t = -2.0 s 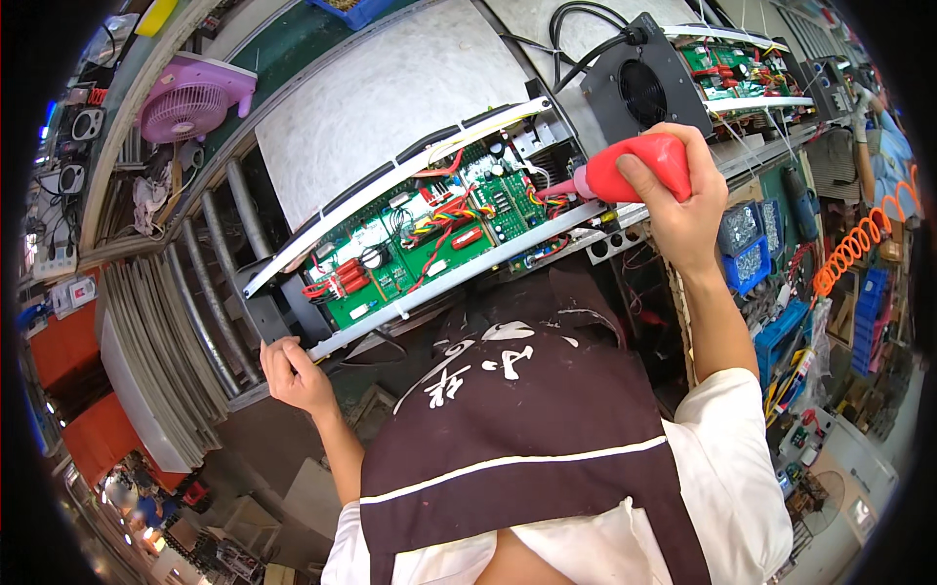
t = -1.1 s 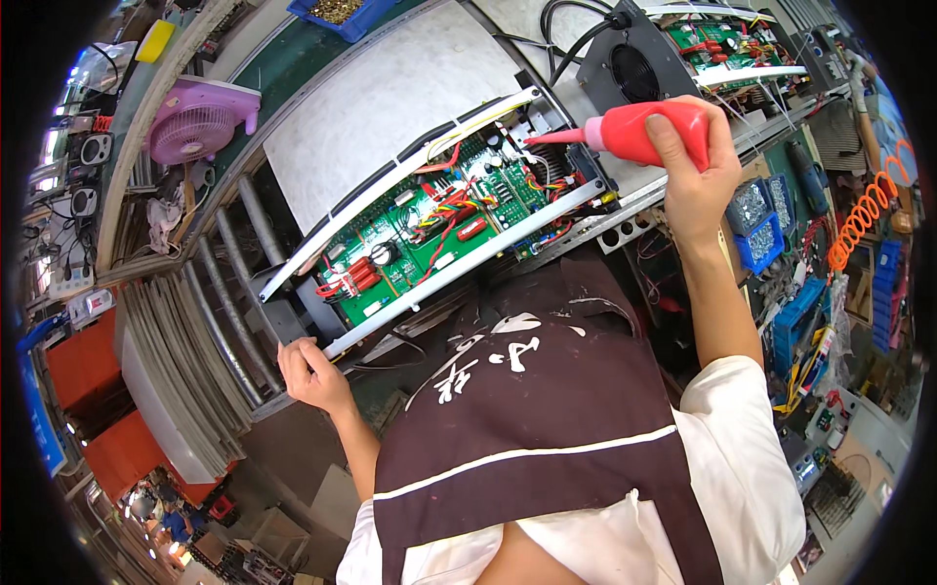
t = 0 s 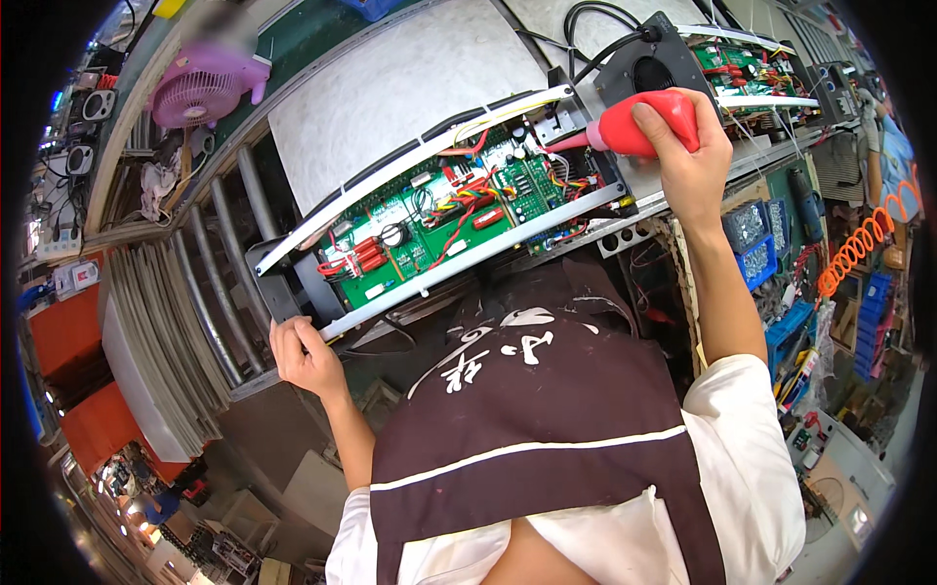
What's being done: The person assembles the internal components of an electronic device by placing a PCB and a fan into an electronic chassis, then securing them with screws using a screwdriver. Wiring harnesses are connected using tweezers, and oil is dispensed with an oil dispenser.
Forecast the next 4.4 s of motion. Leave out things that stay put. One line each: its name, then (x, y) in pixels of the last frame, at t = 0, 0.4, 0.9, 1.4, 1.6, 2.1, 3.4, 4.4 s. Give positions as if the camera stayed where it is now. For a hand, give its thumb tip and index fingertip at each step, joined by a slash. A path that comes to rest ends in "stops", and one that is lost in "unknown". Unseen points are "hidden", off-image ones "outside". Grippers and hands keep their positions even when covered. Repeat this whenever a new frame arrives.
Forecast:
red squeeze bottle with nozzle: (641, 126) (681, 146) (690, 115) (615, 30) (607, 34) (607, 41) (618, 68) (505, 198)
open electronic chassis with green circuit board: (442, 216) (433, 225) (404, 236) (405, 235) (406, 236) (416, 236) (383, 213) (364, 241)
left hand: (298, 322)/(305, 320) (301, 320)/(309, 323) (313, 333)/(299, 326) (312, 332)/(318, 328) (309, 333)/(319, 329) (320, 329)/(325, 331) (281, 364)/(268, 356) (281, 390)/(250, 372)
right hand: (639, 105)/(655, 98) (707, 132)/(703, 127) (719, 114)/(671, 103) (635, 18)/(596, 21) (626, 19)/(586, 29) (629, 25)/(590, 33) (647, 63)/(610, 64) (523, 180)/(479, 219)

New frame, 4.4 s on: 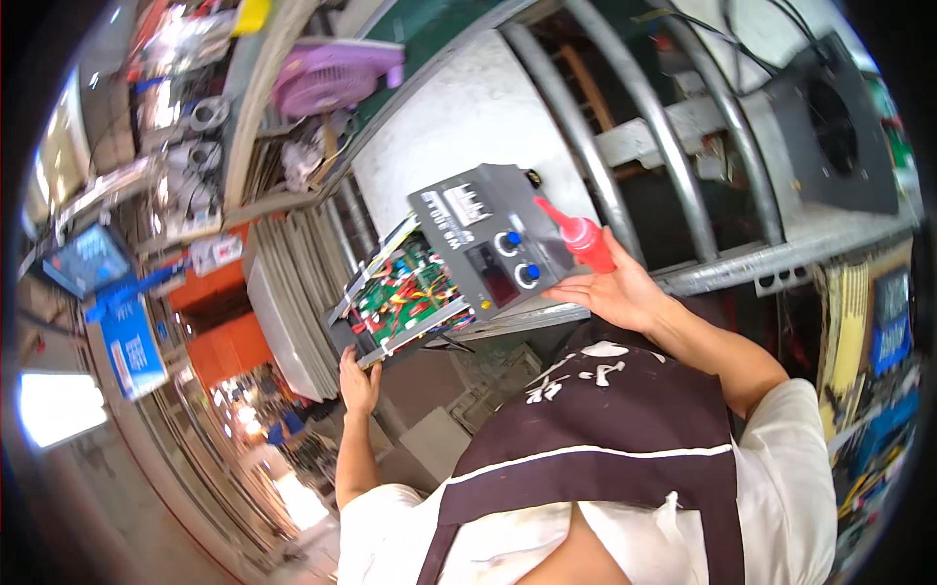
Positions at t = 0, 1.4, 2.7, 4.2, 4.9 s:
red squeeze bottle with nozzle: (584, 243) (325, 185) (402, 34) (717, 311) (480, 379)
open electronic chassis with green circuit board: (447, 266) (397, 296) (459, 203) (480, 220) (437, 318)
left hand: (377, 366)/(353, 349) (382, 344)/(390, 331) (697, 253)/(699, 214) (445, 303)/(423, 300) (382, 323)/(385, 301)
right hand: (605, 225)/(557, 260) (323, 164)/(346, 204) (381, 6)/(391, 30) (745, 344)/(713, 294) (485, 368)/(469, 389)

